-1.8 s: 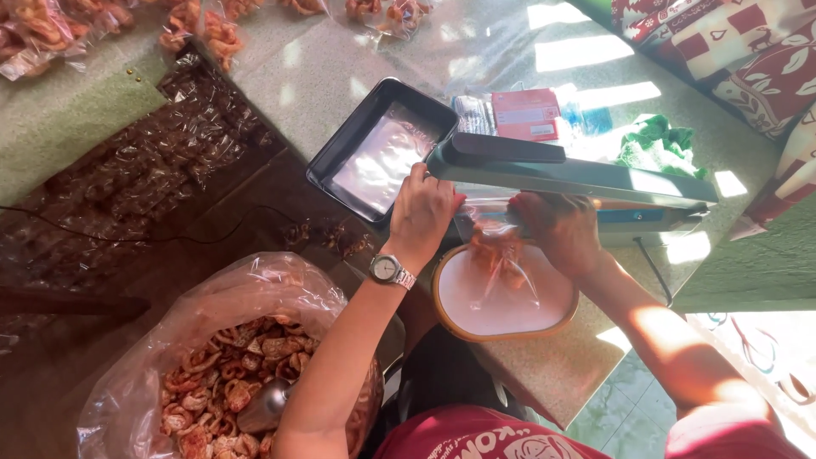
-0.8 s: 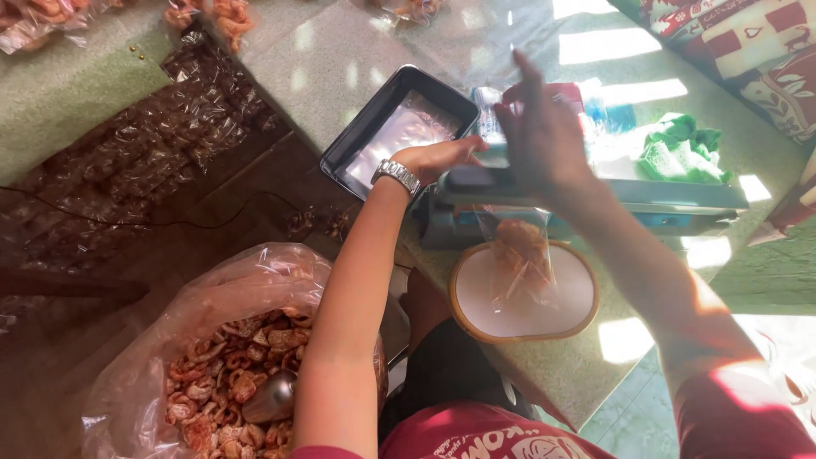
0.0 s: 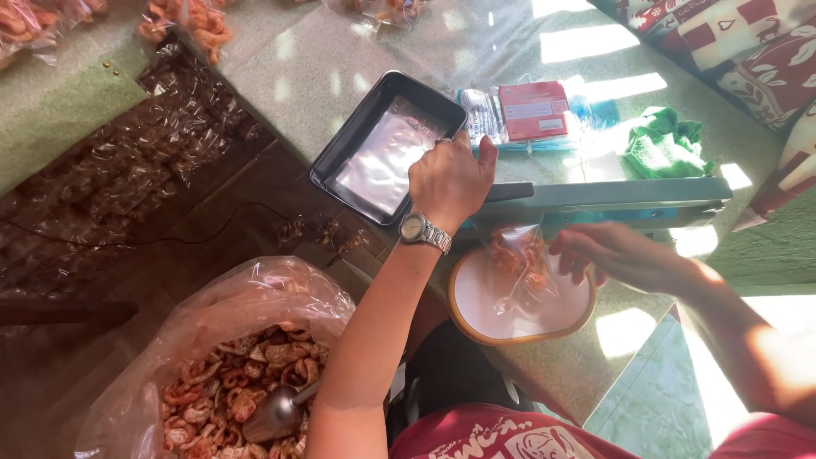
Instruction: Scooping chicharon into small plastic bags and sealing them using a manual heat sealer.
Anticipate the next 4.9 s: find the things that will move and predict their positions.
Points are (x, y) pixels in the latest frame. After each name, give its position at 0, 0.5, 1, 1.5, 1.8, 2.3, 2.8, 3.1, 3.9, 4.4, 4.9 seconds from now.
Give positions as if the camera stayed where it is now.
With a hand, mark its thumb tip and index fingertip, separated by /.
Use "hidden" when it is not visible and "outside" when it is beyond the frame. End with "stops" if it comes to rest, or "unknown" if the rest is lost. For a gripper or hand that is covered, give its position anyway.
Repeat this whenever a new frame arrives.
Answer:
small clear plastic bag: (520, 264) (521, 264) (526, 265) (496, 259) (380, 335) (266, 431) hidden hidden hidden hidden hidden
small clear plastic bag: hidden hidden hidden hidden hidden hidden hidden hidden hidden (175, 434) outside
metal scoop: (277, 413) (277, 413) (277, 413) (277, 413) (277, 413) (277, 413) (277, 413) (277, 413) (277, 413) (277, 413) (286, 400)
left hand: (485, 142)/(463, 156) (488, 147)/(468, 154) (499, 139)/(478, 144) (485, 206)/(398, 154) (378, 338)/(352, 290) (277, 417)/(282, 370) outside outside/(185, 455) (258, 447)/(249, 408) outside outside
right hand: (564, 234)/(550, 260) (503, 238)/(498, 252) (499, 237)/(496, 248) (498, 278)/(486, 247) (405, 333)/(391, 288) (305, 418)/(284, 378) (200, 61)/outside (284, 154)/(273, 113) (378, 154)/(381, 163) (270, 393)/(276, 384) (327, 369)/(320, 352)

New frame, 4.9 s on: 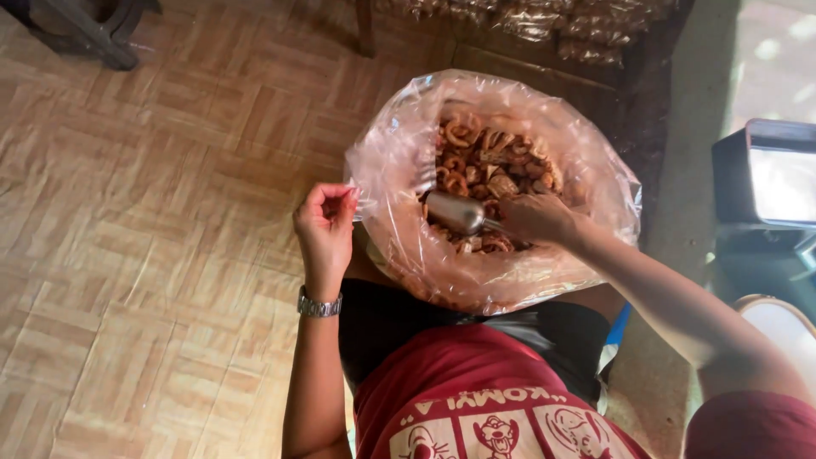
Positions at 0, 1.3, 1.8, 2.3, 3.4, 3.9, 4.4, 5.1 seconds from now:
small clear plastic bag: (380, 185) (395, 211) (403, 211) (386, 194) (388, 193) (404, 189) (399, 184) (501, 167)
metal scoop: (458, 213) (460, 203) (462, 220) (467, 203) (447, 210) (446, 214) (474, 179) (565, 155)
left hand: (357, 190)/(354, 193) (394, 204)/(392, 203) (397, 202)/(399, 199) (378, 187)/(378, 184) (379, 184)/(378, 184) (395, 180)/(394, 181) (393, 177)/(392, 175) (497, 167)/(502, 166)
right hand: (505, 231)/(510, 217) (492, 195)/(494, 194) (487, 219)/(482, 213) (509, 211)/(502, 206) (481, 215)/(468, 208) (478, 222)/(465, 214) (515, 200)/(513, 194) (626, 183)/(614, 169)

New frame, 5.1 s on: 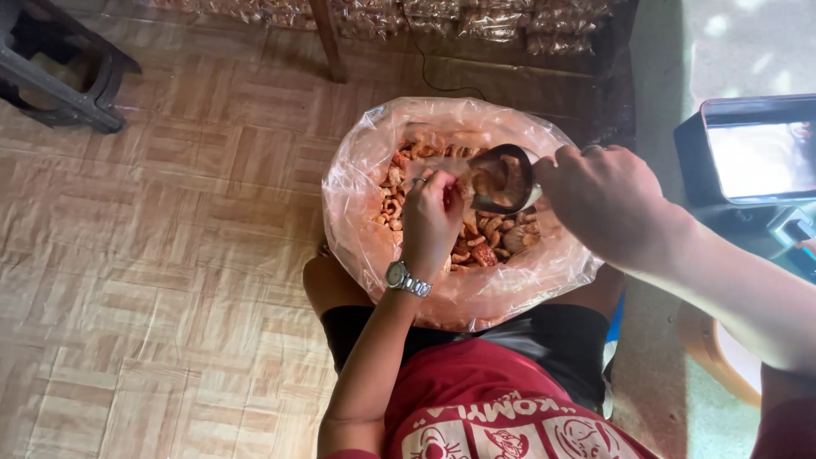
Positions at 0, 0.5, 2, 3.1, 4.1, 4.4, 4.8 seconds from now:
small clear plastic bag: (456, 189) (466, 182) (459, 187) (483, 160) outside (814, 314) outside
metal scoop: (501, 179) (504, 178) (453, 229) stops
left hand: (453, 190)/(457, 188) (457, 187)/(461, 188) (443, 177)/(444, 177) (508, 234)/(501, 173) outside (815, 300)/outside outside
right hand: (578, 190)/(564, 177) (572, 182)/(567, 183) (480, 226)/(485, 177) (529, 230)/(568, 80) (741, 354)/outside (810, 355)/(782, 323) outside

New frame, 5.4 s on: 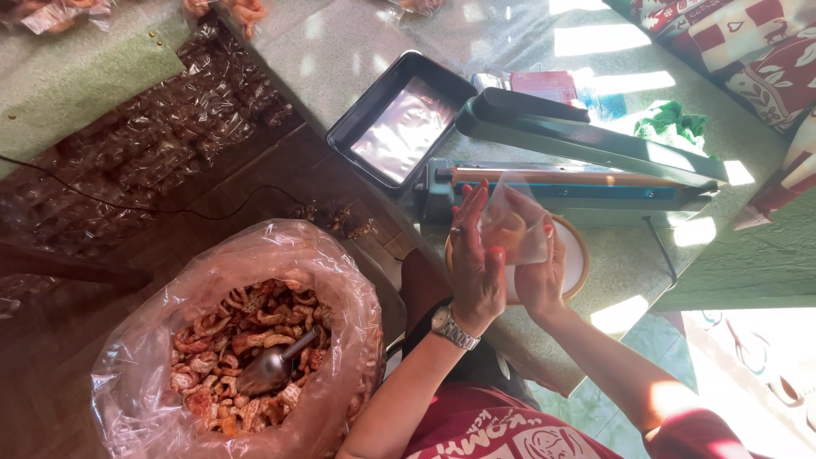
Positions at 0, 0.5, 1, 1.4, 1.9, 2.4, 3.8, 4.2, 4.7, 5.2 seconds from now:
small clear plastic bag: (513, 227) (504, 217) (521, 274) (503, 223) (508, 221) (505, 219) (518, 230) (515, 229) (516, 220) (404, 254)
heat sealer lever arm with black handle: (587, 138) (587, 138) (587, 138) (587, 138) (587, 138) (587, 138) (585, 166) (584, 166) (576, 142) (576, 142)
left hand: (499, 255)/(486, 193) (498, 203)/(496, 195) (503, 235)/(483, 238) (474, 166)/(463, 171) (479, 169)/(484, 170) (487, 122)/(497, 129) (505, 113)/(477, 135) (503, 117)/(479, 131) (597, 29)/outside (413, 277)/(376, 219)
right hand: (545, 215)/(517, 199) (519, 197)/(522, 197) (575, 224)/(578, 229) (533, 174)/(537, 183) (544, 179)/(540, 178) (593, 37)/(583, 36) (508, 201)/(511, 219) (512, 205)/(516, 218) (520, 208)/(507, 217) (424, 308)/(404, 255)

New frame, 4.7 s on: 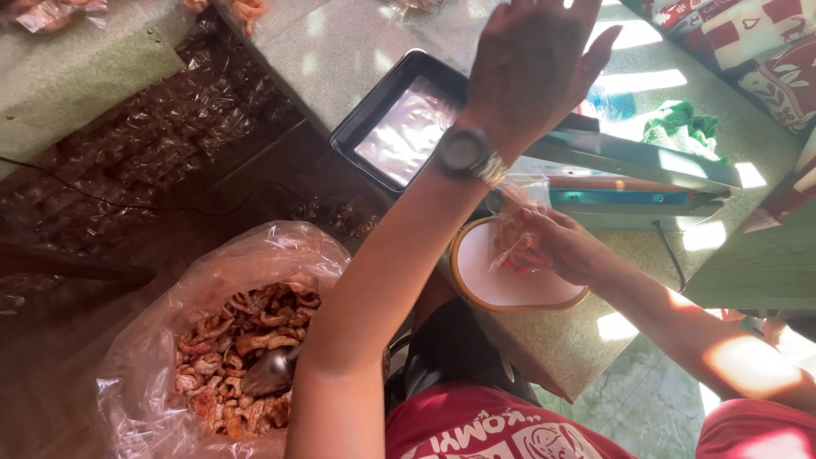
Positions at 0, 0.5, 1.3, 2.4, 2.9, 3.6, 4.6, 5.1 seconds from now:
small clear plastic bag: (519, 227) (404, 267) hidden hidden hidden hidden hidden hidden
small clear plastic bag: hidden hidden hidden hidden hidden hidden (203, 325) (95, 458)
left hand: (606, 35)/(578, 3) (413, 294)/(376, 233) (137, 458)/(135, 426) (284, 381)/(278, 356) (288, 379)/(282, 355) (282, 382)/(277, 359) (215, 348)/(179, 335) outside
right hand: (523, 215)/(510, 223) (424, 319)/(404, 266) outside (430, 139)/(414, 152) (395, 167)/(401, 158) (417, 147)/(414, 151) (227, 316)/(230, 316) (314, 321)/(309, 318)

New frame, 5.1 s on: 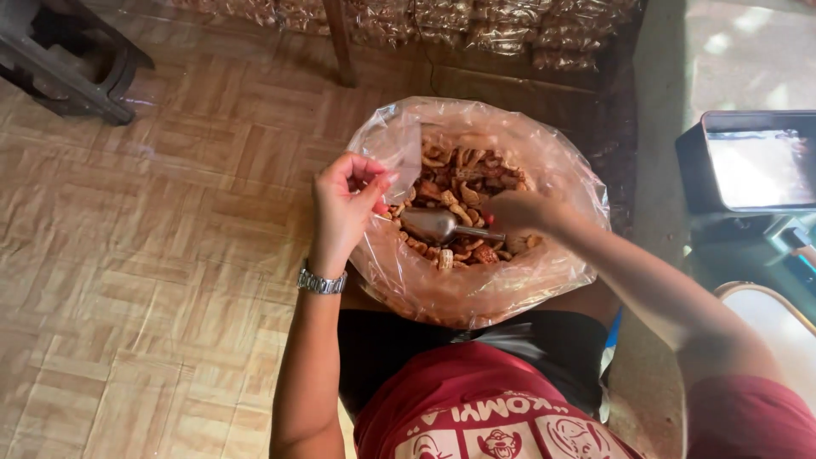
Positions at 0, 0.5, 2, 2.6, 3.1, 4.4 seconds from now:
small clear plastic bag: (393, 156) (358, 173) (381, 194) (357, 205) (373, 192) (422, 183)
metal scoop: (432, 226) (446, 200) (446, 227) (440, 230) (455, 209) (484, 191)
left hand: (397, 175)/(384, 173) (350, 190)/(341, 192) (370, 202)/(373, 196) (344, 203)/(338, 204) (344, 192)/(340, 192) (415, 182)/(421, 178)
right hand: (497, 225)/(493, 219) (485, 200)/(480, 194) (482, 216)/(466, 214) (480, 233)/(467, 230) (490, 219)/(477, 209) (528, 212)/(517, 203)

